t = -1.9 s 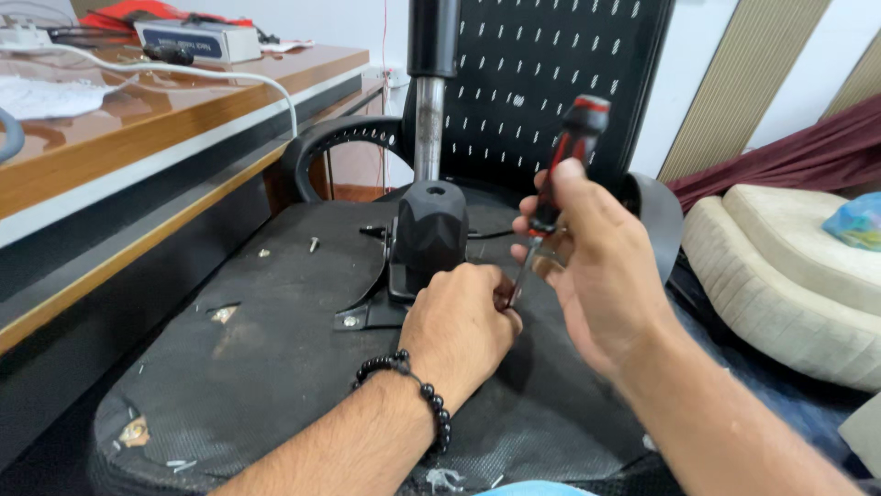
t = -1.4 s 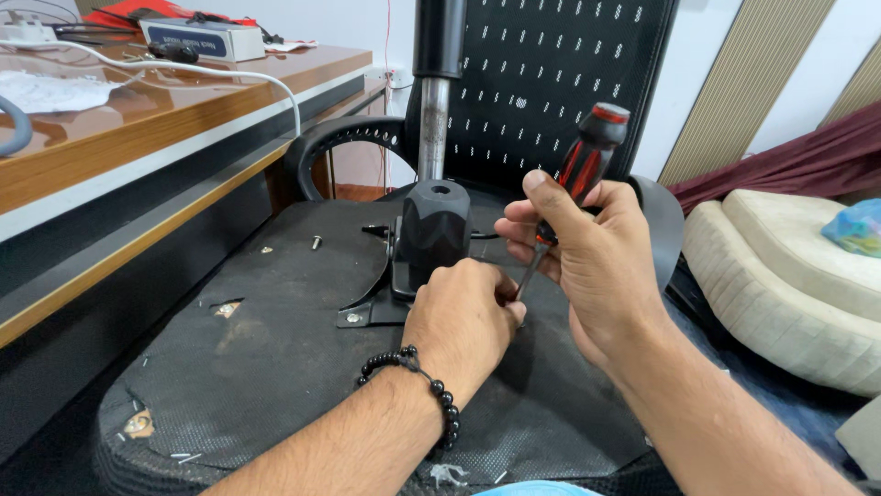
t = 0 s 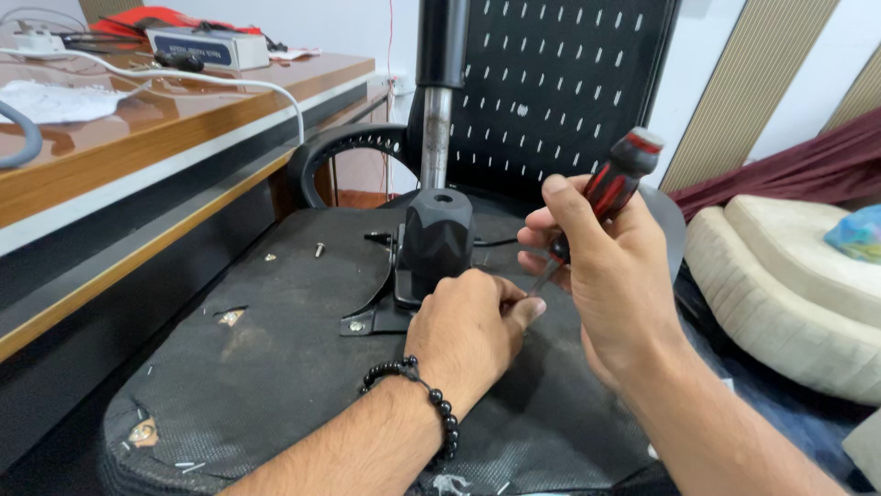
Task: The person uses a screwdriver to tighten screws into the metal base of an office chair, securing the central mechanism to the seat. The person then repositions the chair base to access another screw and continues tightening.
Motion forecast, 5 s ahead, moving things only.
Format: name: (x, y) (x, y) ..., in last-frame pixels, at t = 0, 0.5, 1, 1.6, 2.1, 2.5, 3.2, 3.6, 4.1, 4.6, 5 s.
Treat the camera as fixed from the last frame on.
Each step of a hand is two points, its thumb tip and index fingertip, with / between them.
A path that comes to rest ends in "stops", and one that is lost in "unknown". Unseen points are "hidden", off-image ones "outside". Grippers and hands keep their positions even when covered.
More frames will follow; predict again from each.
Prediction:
red and black screwdriver: (602, 200) (555, 196) (566, 189) (611, 219) (581, 201) (579, 197) (569, 196) (559, 195) (581, 204) (601, 210) (581, 199)
left hand: (541, 312)/(525, 313) (541, 305)/(516, 311) (538, 294)/(527, 303) (534, 305)/(524, 316) (545, 305)/(524, 308) (531, 291)/(517, 312) (531, 302)/(517, 314) (530, 305)/(518, 314) (531, 307)/(520, 316) (526, 307)/(521, 315) (525, 300)/(517, 315)
right hand: (558, 190)/(558, 193) (522, 211)/(559, 212) (552, 229)/(540, 211) (579, 240)/(565, 218) (542, 215)/(558, 233) (573, 233)/(542, 235) (550, 244)/(541, 228) (552, 244)/(537, 241) (554, 241)/(539, 228) (566, 238)/(557, 231) (564, 236)/(548, 229)

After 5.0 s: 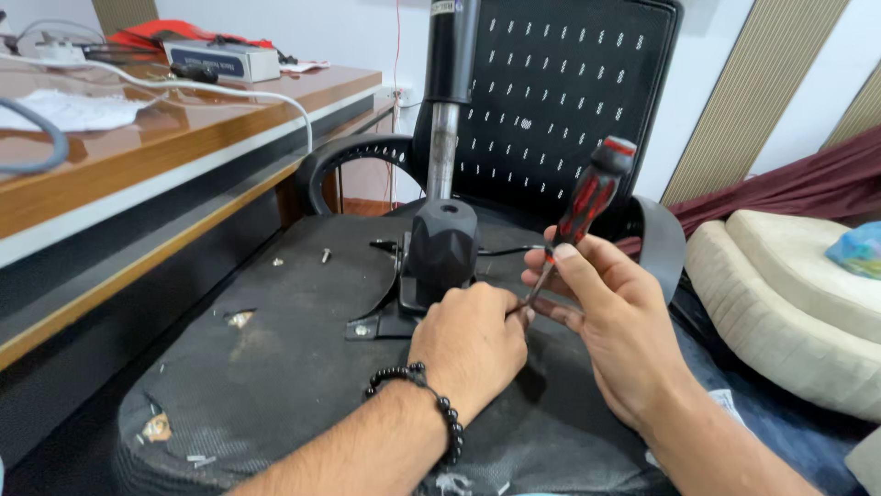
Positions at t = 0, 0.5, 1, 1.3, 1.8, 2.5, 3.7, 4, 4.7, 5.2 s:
red and black screwdriver: (584, 211) (612, 223) (589, 237) (616, 226) (611, 224) (569, 198) (569, 210) (574, 215) (606, 217) (562, 208)
left hand: (529, 310)/(521, 324) (534, 317)/(525, 316) (527, 324)/(519, 321) (533, 320)/(524, 322) (532, 314)/(529, 311) (518, 314)/(516, 312) (520, 323)/(516, 314) stops
right hand: (568, 247)/(551, 240) (547, 246)/(584, 257) (531, 254)/(543, 254) (569, 225)/(570, 244) (554, 236)/(549, 253) (561, 242)/(539, 248) (560, 248)/(553, 236) (549, 254)/(558, 255) (579, 244)/(578, 254) (540, 253)/(529, 245)

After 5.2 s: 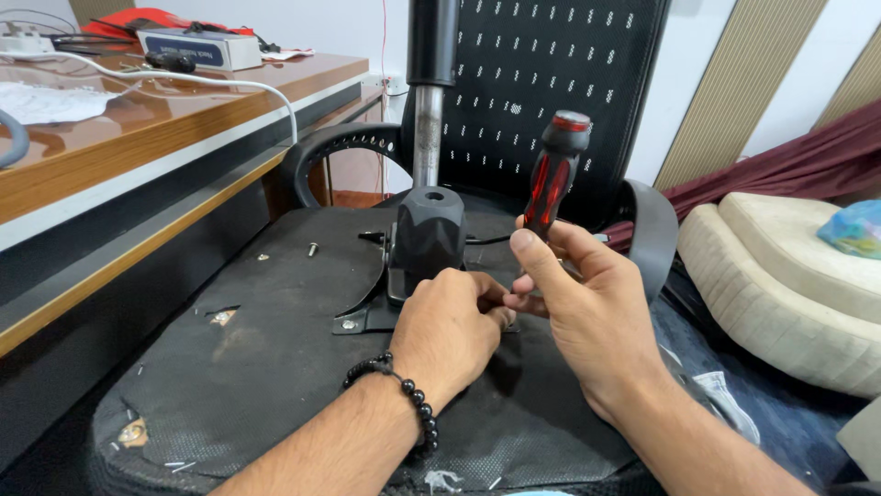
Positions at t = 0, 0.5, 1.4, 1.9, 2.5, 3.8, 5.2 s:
red and black screwdriver: (546, 196) (550, 190) (562, 193) (552, 192) (585, 194) (549, 194) (523, 195)
right hand: (526, 241)/(515, 234) (533, 225)/(544, 226) (547, 232)/(532, 225) (533, 235)/(539, 233) (557, 227)/(559, 235) (533, 241)/(516, 223) (505, 269)/(493, 256)

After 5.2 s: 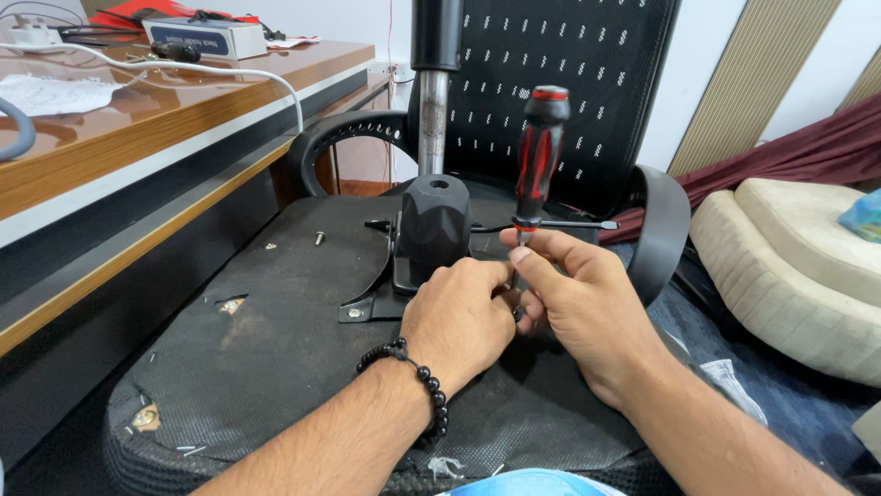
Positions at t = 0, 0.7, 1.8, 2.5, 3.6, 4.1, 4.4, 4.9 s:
red and black screwdriver: (534, 179) (552, 177) (570, 189) (570, 178) (558, 180) (547, 181) (516, 182) (560, 181)
left hand: (507, 295)/(516, 302) (505, 302)/(508, 304) (512, 296)/(502, 295) (521, 294)/(509, 285) (522, 296)/(515, 306) (528, 299)/(505, 301) (524, 285)/(509, 303) (524, 293)/(522, 308)
right hand: (516, 254)/(503, 242) (529, 251)/(513, 236) (534, 246)/(534, 254) (544, 242)/(518, 249) (527, 247)/(535, 219) (518, 254)/(516, 255) (513, 253)/(511, 241) (518, 255)/(525, 252)

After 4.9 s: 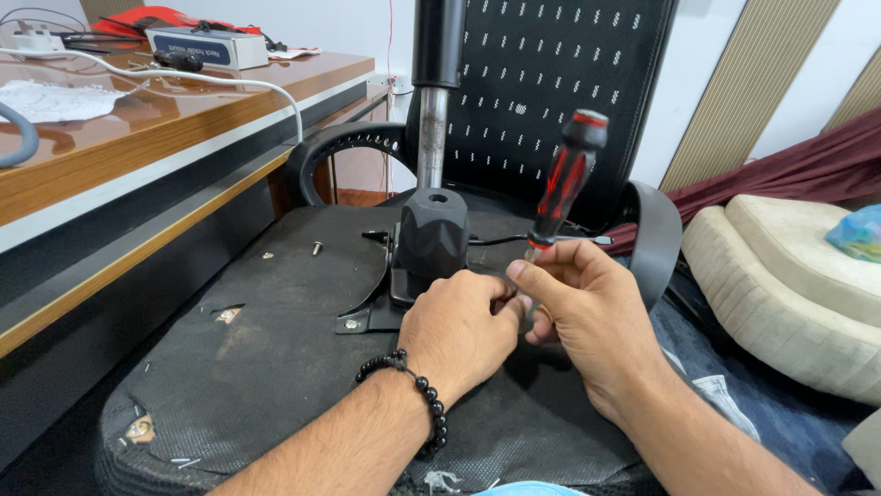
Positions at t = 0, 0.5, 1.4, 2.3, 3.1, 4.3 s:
red and black screwdriver: (559, 196) (560, 196) (556, 192) (578, 188) (540, 188) (583, 193)
left hand: (523, 304)/(520, 319) (523, 304)/(513, 308) (523, 306)/(501, 315) (513, 301)/(506, 303) (508, 314)/(502, 313) (517, 314)/(506, 311)
right hand: (517, 267)/(524, 264) (528, 263)/(528, 249) (529, 264)/(518, 267) (542, 258)/(525, 266) (518, 268)/(503, 265) (522, 262)/(525, 277)

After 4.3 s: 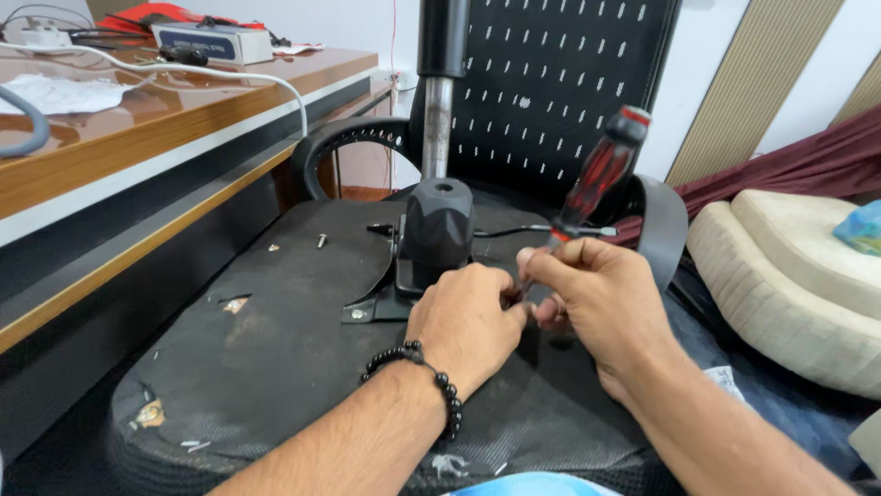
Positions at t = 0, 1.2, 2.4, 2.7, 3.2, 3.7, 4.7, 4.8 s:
red and black screwdriver: (589, 189) (551, 189) (533, 202) (562, 190) (606, 199) (584, 193) (562, 195) (568, 197)
left hand: (524, 310)/(512, 307) (517, 311)/(518, 306) (527, 308)/(519, 313) (531, 303)/(520, 308) (524, 300)/(524, 302) (526, 299)/(525, 303) (531, 297)/(525, 313) (533, 295)/(527, 310)
right hand: (528, 258)/(532, 274) (520, 260)/(516, 251) (516, 268)/(520, 274) (525, 264)/(529, 271) (544, 259)/(535, 261) (548, 258)/(534, 265) (528, 269)/(524, 275) (530, 273)/(527, 276)

